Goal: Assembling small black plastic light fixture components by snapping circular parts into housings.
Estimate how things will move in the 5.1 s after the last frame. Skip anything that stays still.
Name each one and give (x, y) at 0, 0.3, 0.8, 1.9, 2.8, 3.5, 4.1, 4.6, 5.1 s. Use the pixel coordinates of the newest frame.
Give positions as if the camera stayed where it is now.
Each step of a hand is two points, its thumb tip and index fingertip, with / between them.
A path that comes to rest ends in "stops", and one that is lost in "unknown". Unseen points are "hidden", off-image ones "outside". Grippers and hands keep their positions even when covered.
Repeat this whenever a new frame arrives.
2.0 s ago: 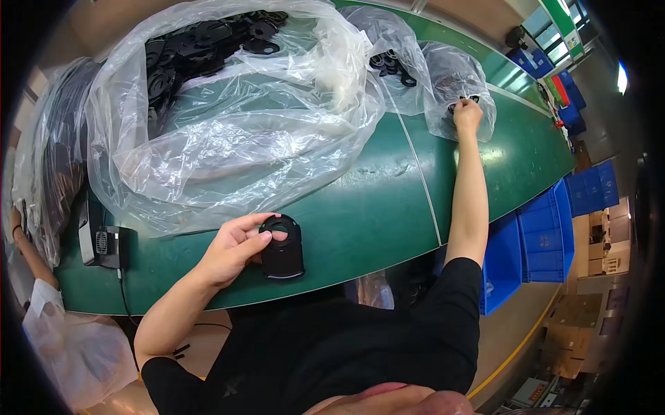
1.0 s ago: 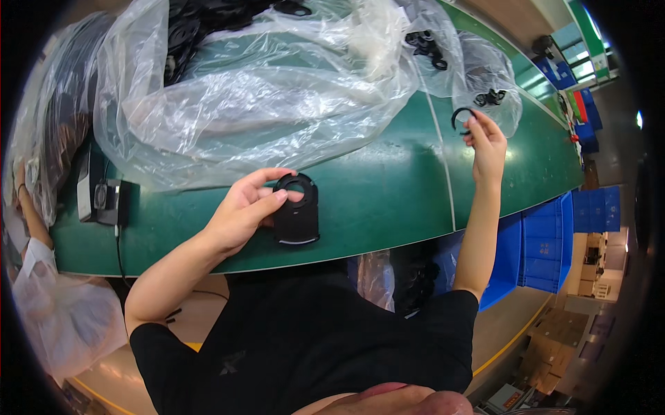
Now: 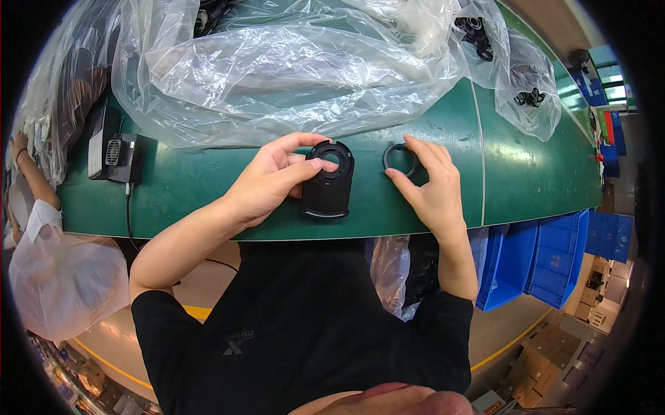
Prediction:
black plastic housing with round hole: (327, 182) (329, 178) (327, 178) (334, 173) (339, 178) (333, 197) (333, 202) (334, 202) (335, 181)
black C-shaped snap ring: (400, 161) (393, 163) (387, 163) (390, 160) (340, 160) (343, 179) (343, 183) (343, 183) (338, 162)
left hand: (320, 160)/(327, 143) (321, 158)/(328, 139) (317, 156)/(326, 139) (323, 157)/(336, 148) (325, 164)/(346, 151) (331, 176)/(344, 181) (331, 178)/(342, 180) (331, 177)/(343, 178) (328, 169)/(343, 157)
right hand: (399, 169)/(410, 136) (395, 174)/(400, 137) (385, 177)/(397, 137) (385, 174)/(408, 135) (343, 178)/(350, 136) (345, 170)/(341, 157) (343, 170)/(337, 164) (343, 166)/(337, 163) (347, 178)/(355, 138)

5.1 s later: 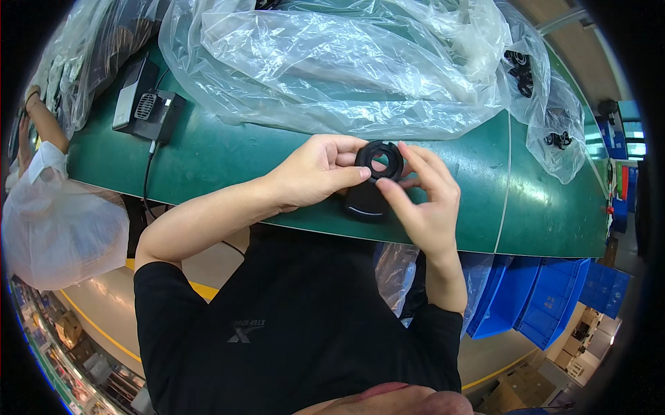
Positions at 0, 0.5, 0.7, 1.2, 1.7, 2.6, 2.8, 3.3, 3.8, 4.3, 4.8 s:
black plastic housing with round hole: (373, 181) (374, 179) (377, 178) (382, 184) (381, 183) (377, 180) (379, 184) (379, 191) (374, 185) (378, 185) (360, 193)
black C-shaped snap ring: (380, 162) (381, 164) (384, 165) (388, 180) (387, 180) (383, 175) (387, 183) (386, 190) (381, 179) (384, 171) (364, 173)
left hand: (370, 167)/(384, 158) (368, 178)/(380, 155) (370, 181)/(382, 161) (367, 190)/(383, 169) (367, 194)/(381, 173) (367, 189)/(379, 169) (366, 197)/(381, 174) (369, 202)/(382, 177) (366, 193)/(376, 175) (366, 188)/(386, 146) (369, 179)/(379, 166)
right hand: (386, 180)/(401, 142) (383, 178)/(406, 161) (391, 177)/(408, 165) (390, 197)/(400, 188) (389, 194)/(402, 185) (388, 193)/(398, 184) (383, 201)/(390, 186) (392, 207)/(405, 196) (381, 196)/(402, 179) (403, 178)/(412, 166) (382, 180)/(389, 172)

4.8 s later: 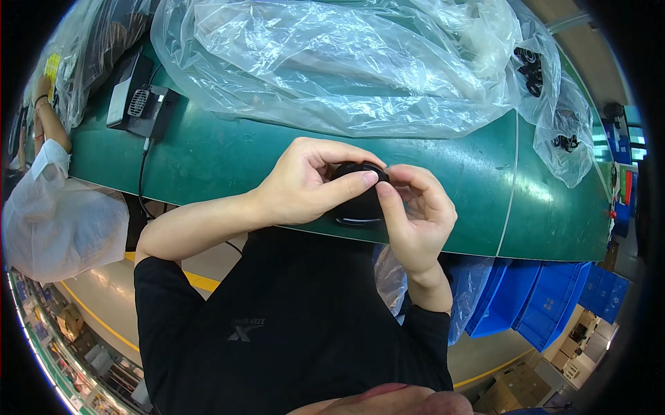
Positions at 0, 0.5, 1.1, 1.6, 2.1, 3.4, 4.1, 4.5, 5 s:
black plastic housing with round hole: (359, 195) (357, 203) (380, 203) (383, 203) (369, 218) hidden hidden hidden hidden
left hand: (369, 181)/(380, 167) (365, 176)/(378, 170) (374, 185)/(392, 173) (374, 181)/(391, 169) (371, 186)/(382, 194) (354, 170)/(363, 149) (362, 220)/(381, 207) (358, 221)/(376, 205) (352, 227)/(373, 208)
right hand: (382, 182)/(389, 173) (378, 181)/(381, 167) (401, 181)/(414, 154) (395, 179)/(411, 148) (396, 188)/(398, 167) (413, 285)/(415, 287) (493, 221)/(495, 207) outside outside

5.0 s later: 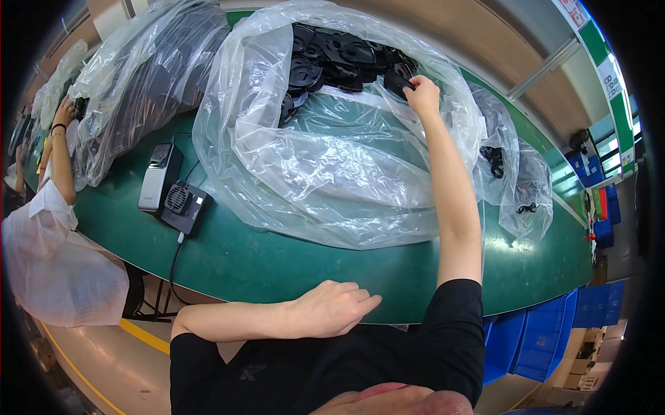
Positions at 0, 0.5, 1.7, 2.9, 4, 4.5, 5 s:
black plastic housing with round hole: (398, 84) (392, 275) (379, 264) (389, 284) (394, 285) (392, 287) (387, 278)
black circular insert: hidden hidden (490, 158) (388, 258) (384, 267) (385, 269) (381, 258)
black C-shaped snap ring: hidden hidden hidden hidden (523, 203) (481, 243) (415, 275)
left hand: (360, 313)/(376, 298) (360, 282)/(367, 249) (367, 235)/(374, 237) (381, 258)/(391, 254) (379, 272)/(385, 260) (378, 270)/(385, 263) (376, 256)/(382, 254)
right hand: (402, 87)/(413, 84) (396, 248)/(390, 235) (493, 166)/(493, 162) (401, 266)/(405, 251) (513, 204)/(516, 203) (497, 244)/(493, 237) (421, 280)/(433, 262)

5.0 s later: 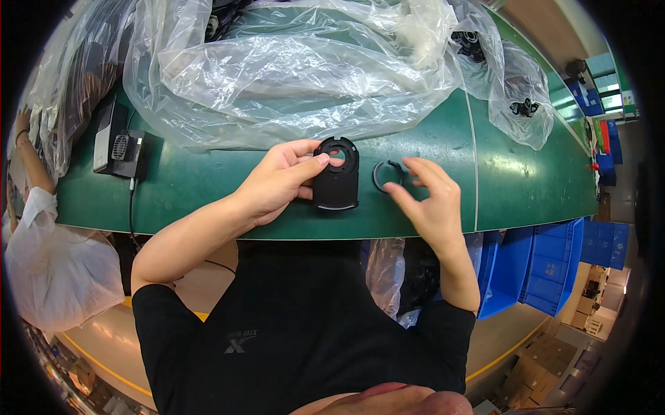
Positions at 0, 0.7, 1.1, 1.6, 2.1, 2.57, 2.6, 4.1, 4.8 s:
black plastic housing with round hole: (337, 174) (348, 179) (349, 180) (341, 190) (338, 201) (338, 200) (338, 200) (346, 180) (338, 176)
black circular insert: (337, 157) (349, 162) (350, 165) hidden hidden hidden hidden hidden hidden
black C-shaped snap ring: (389, 176) (357, 166) (352, 163) (349, 170) (347, 182) (347, 182) (347, 182) (352, 176) (342, 164)
left hand: (328, 154)/(340, 152) (334, 168)/(353, 158) (335, 170)/(357, 161) (335, 168)/(351, 171) (336, 180)/(347, 180) (333, 181)/(340, 181) (333, 180)/(341, 180) (331, 187)/(343, 166) (331, 184)/(338, 158)
right hand: (397, 182)/(409, 160) (356, 183)/(372, 142) (352, 183)/(365, 141) (351, 175)/(359, 146) (347, 171)/(344, 164) (346, 172)/(344, 164) (345, 171)/(343, 164) (359, 189)/(370, 178) (350, 182)/(367, 147)

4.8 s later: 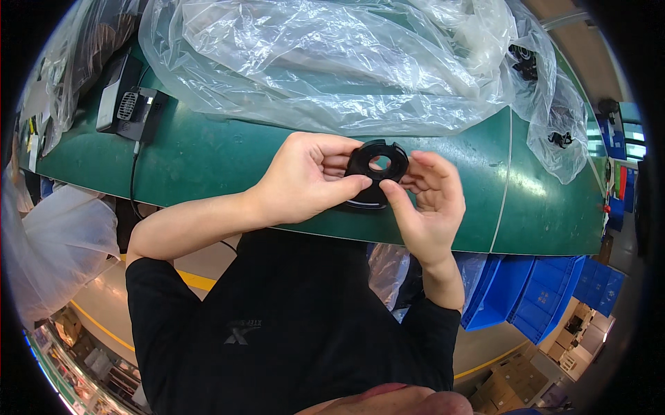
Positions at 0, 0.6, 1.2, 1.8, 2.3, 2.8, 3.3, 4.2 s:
black C-shaped snap ring: (379, 163) (385, 169) (391, 175) (376, 165) (378, 157) (381, 165) (386, 173) (376, 167)
right hand: (384, 184)/(411, 150) (389, 191)/(402, 181) (389, 200)/(398, 186) (381, 184)/(419, 144) (380, 181)/(393, 152) (386, 188)/(398, 173) (384, 196)/(390, 184) (386, 187)/(403, 170)

